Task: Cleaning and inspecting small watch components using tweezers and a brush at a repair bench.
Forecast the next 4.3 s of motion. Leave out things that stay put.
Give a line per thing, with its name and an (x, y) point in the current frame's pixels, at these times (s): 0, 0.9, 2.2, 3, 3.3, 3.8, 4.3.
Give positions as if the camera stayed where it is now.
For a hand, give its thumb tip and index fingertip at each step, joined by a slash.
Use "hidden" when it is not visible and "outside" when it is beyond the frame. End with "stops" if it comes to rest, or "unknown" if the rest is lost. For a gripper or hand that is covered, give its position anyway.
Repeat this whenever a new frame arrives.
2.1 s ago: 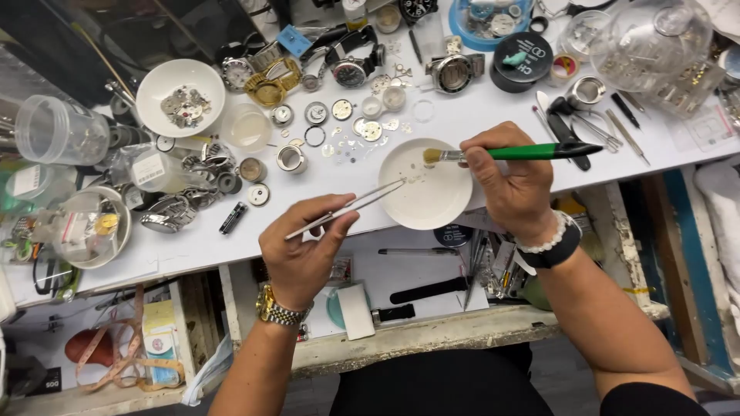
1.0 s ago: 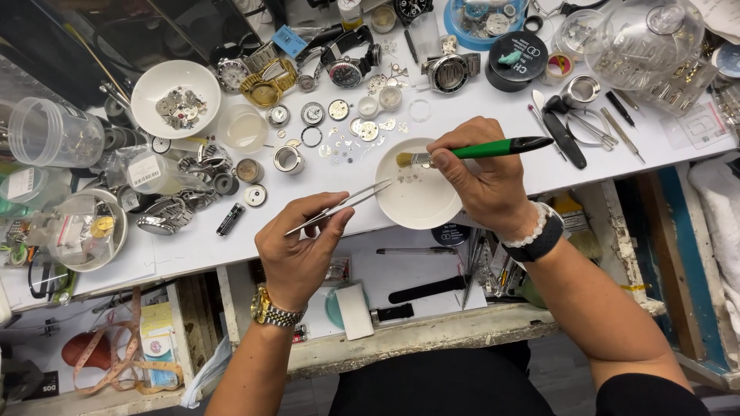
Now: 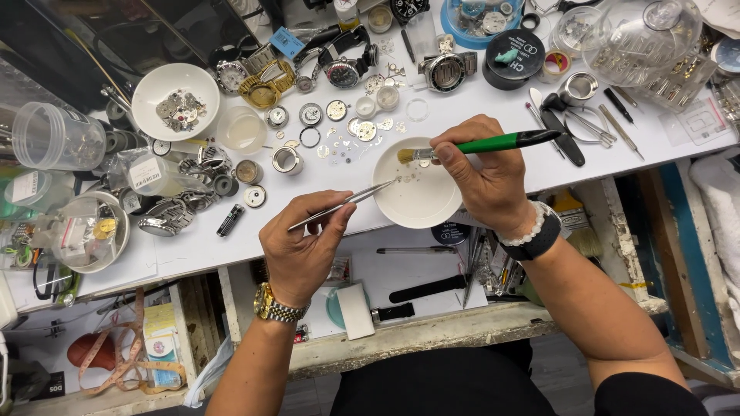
metal tweezers: (342, 205) (379, 221) (278, 200) (358, 213) (369, 215) (384, 230) (400, 232)
green-handled brush: (480, 146) (461, 171) (524, 129) (498, 151) (483, 155) (512, 143) (456, 150)
left hand: (352, 201)/(344, 197) (389, 216)/(383, 213) (283, 199)/(270, 194) (366, 215)/(360, 209) (375, 222)/(373, 217) (381, 244)/(391, 236) (397, 247)/(404, 239)
right hand: (445, 140)/(434, 144) (431, 172)/(437, 173) (488, 128)/(478, 136) (461, 147)/(452, 145) (443, 151)/(438, 149) (484, 135)/(467, 141) (431, 154)/(430, 157)

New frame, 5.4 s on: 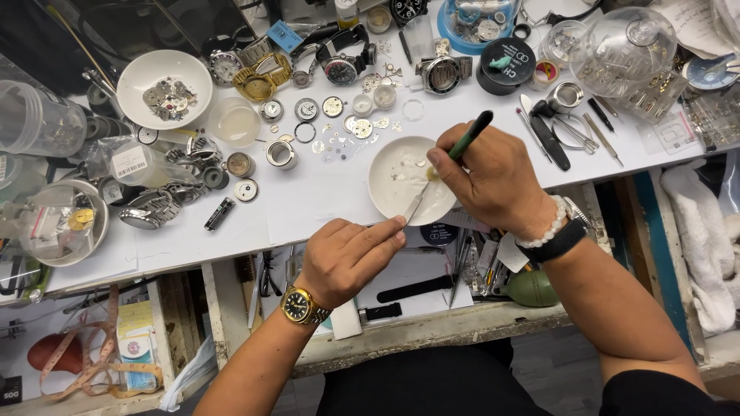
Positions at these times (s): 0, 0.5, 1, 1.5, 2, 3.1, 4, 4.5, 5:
metal tweezers: (401, 228) (363, 188) (361, 186) (360, 186) (361, 190) (300, 189) (341, 202) (343, 202) (357, 206)
green-handled brush: (458, 148) (498, 152) (472, 159) (466, 162) (502, 146) (520, 136) (514, 144) stops
left hand: (400, 242)/(403, 237) (368, 185)/(358, 185) (366, 180)/(358, 182) (366, 180)/(358, 182) (366, 184)/(356, 185) (310, 190)/(301, 186) (349, 206)/(338, 197) (352, 201)/(341, 197) (367, 204)/(357, 201)
right hand: (432, 150)/(436, 153) (463, 146)/(457, 160) (440, 153)/(445, 165) (433, 160)/(434, 173) (464, 142)/(460, 153) (486, 133)/(478, 142) (478, 139)/(471, 145) (479, 141)/(472, 145) (487, 138)/(473, 146)

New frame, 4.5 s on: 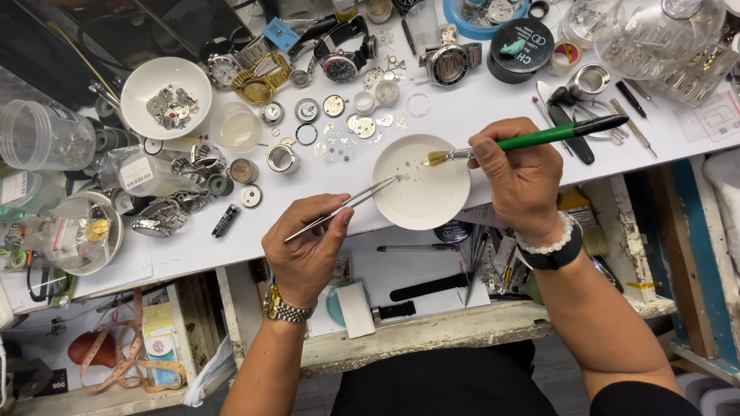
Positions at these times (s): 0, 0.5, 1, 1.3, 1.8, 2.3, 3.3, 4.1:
metal tweezers: (341, 209) (355, 214) (374, 217) (371, 220) (369, 219) (369, 218) (367, 214) (393, 241)
green-handled brush: (525, 140) (529, 138) (466, 175) (467, 170) (463, 169) (462, 162) (468, 158) (497, 127)
left hand: (350, 208)/(339, 204) (365, 211)/(354, 209) (385, 216)/(378, 212) (386, 218)/(377, 215) (380, 225)/(370, 211) (378, 222)/(367, 210) (379, 210)/(372, 206) (390, 260)/(401, 249)
right hand: (486, 138)/(479, 141) (493, 134)/(479, 143) (435, 174)/(437, 176) (433, 177)/(438, 174) (434, 180)/(440, 172) (433, 178)/(440, 171) (433, 164)/(434, 167) (461, 133)/(462, 141)

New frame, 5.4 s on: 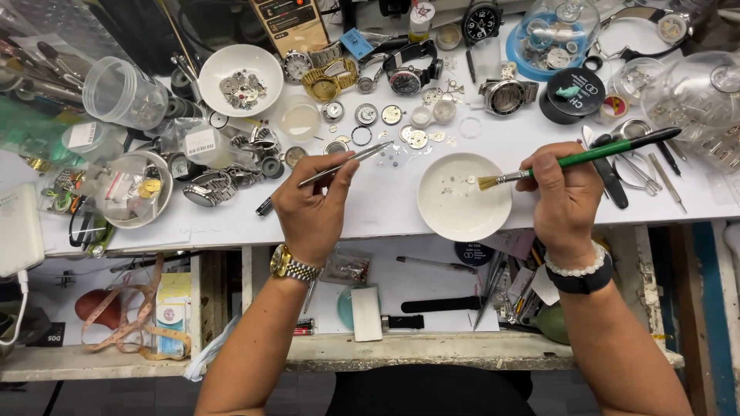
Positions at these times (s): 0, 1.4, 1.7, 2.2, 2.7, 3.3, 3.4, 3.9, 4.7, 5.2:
metal tweezers: (346, 163) (400, 209) (400, 219) (397, 205) (397, 205) (396, 210) (397, 210) (396, 213) (396, 217) (418, 229)
green-handled brush: (577, 158) (565, 169) (539, 192) (537, 186) (543, 184) (551, 181) (551, 181) (553, 180) (562, 177) (508, 198)
left hand: (353, 160)/(345, 157) (408, 213)/(400, 204) (409, 221)/(406, 214) (406, 210)/(399, 197) (405, 206)/(400, 199) (405, 210)/(398, 202) (404, 210)/(399, 203) (403, 212)/(398, 208) (405, 216)/(398, 212) (431, 227)/(426, 222)
right hand: (547, 150)/(525, 167) (526, 163)/(516, 169) (498, 184)/(492, 184) (495, 174)/(492, 173) (502, 171)/(498, 170) (515, 168)/(505, 171) (515, 169)/(505, 170) (519, 167)/(507, 172) (532, 167)/(513, 172) (477, 193)/(482, 197)

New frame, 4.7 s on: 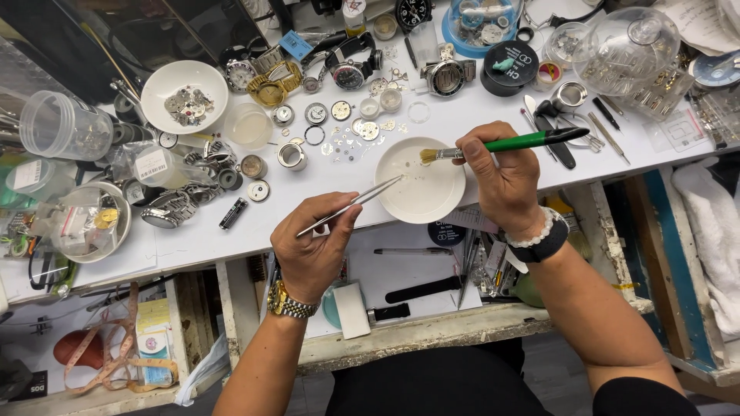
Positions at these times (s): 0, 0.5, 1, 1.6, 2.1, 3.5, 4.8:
metal tweezers: (350, 206) (374, 214) (377, 213) (318, 184) (317, 172) (362, 191) (368, 186)
green-handled brush: (503, 144) (454, 172) (454, 159) (521, 123) (516, 128) (513, 138) (513, 138)
left hand: (359, 204)/(351, 201) (387, 211)/(381, 206) (387, 212)/(380, 208) (325, 179)/(317, 176) (326, 170)/(314, 167) (368, 193)/(358, 185) (373, 188)/(366, 181)
right hand: (473, 138)/(459, 146) (424, 170)/(431, 175) (427, 161)/(433, 160) (493, 118)/(477, 138) (487, 123)/(474, 141) (480, 132)/(470, 136) (479, 134)/(471, 138)

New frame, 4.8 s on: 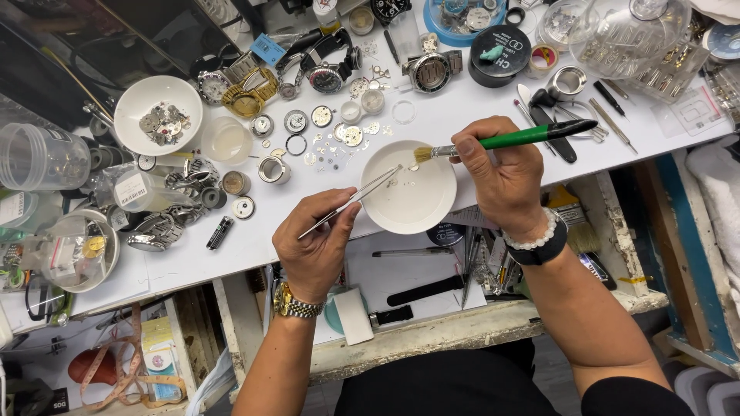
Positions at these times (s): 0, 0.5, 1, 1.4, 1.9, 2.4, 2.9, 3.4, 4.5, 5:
metal tweezers: (350, 202) (358, 227) (359, 230) (359, 228) (357, 227) (359, 225) (361, 224) (359, 225) (370, 234) (364, 231)
green-handled brush: (504, 140) (494, 149) (460, 163) (462, 153) (466, 163) (470, 166) (463, 153) (466, 163) (468, 168) (479, 162)
left hand: (357, 203)/(348, 197) (370, 223)/(359, 221) (371, 225)/(364, 226) (371, 225)/(361, 225) (370, 222)/(360, 222) (371, 221)/(361, 221) (369, 222)/(362, 221) (369, 222)/(361, 221) (381, 233)/(372, 228) (374, 232)/(363, 226)
right hand: (467, 137)/(459, 141) (460, 148)/(452, 162) (430, 163)/(428, 176) (432, 151)/(434, 166) (436, 161)/(432, 176) (440, 165)/(436, 182) (429, 149)/(430, 159) (434, 164)/(431, 181) (438, 161)/(441, 177) (448, 153)/(449, 172)

